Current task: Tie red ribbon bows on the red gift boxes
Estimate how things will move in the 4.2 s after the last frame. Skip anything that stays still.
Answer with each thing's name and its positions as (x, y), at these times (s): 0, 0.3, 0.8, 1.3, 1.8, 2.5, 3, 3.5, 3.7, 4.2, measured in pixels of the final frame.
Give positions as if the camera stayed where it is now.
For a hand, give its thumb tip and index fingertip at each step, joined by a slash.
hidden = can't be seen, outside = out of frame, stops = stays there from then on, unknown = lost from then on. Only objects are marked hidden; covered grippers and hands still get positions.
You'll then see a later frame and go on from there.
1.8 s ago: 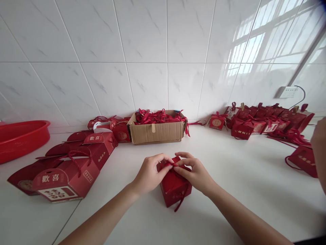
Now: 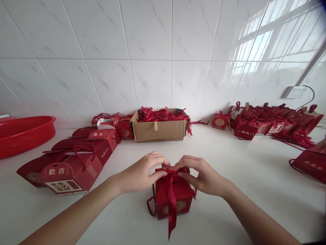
red satin ribbon: (171, 174) (169, 180) (169, 177) (169, 179) (171, 176) (174, 176) (177, 178) stops
left hand: (166, 171)/(171, 174) (165, 177)/(165, 180) (163, 174)/(164, 176) (166, 170)/(164, 178) (171, 178)/(165, 177) (176, 173)/(169, 177) (177, 174)/(170, 177) (176, 179)/(166, 178) (176, 179)/(166, 178) (175, 176)/(158, 176)
right hand: (182, 174)/(172, 174) (186, 176)/(168, 183) (186, 176)/(168, 183) (187, 177)/(168, 185) (189, 176)/(170, 182) (180, 174)/(180, 174) (182, 168)/(182, 164) (185, 167)/(190, 163) (185, 167)/(190, 163) (185, 170)/(192, 164)

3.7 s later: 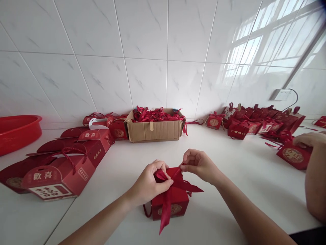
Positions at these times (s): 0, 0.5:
left hand: (172, 180)/(162, 179) (171, 177)/(154, 178)

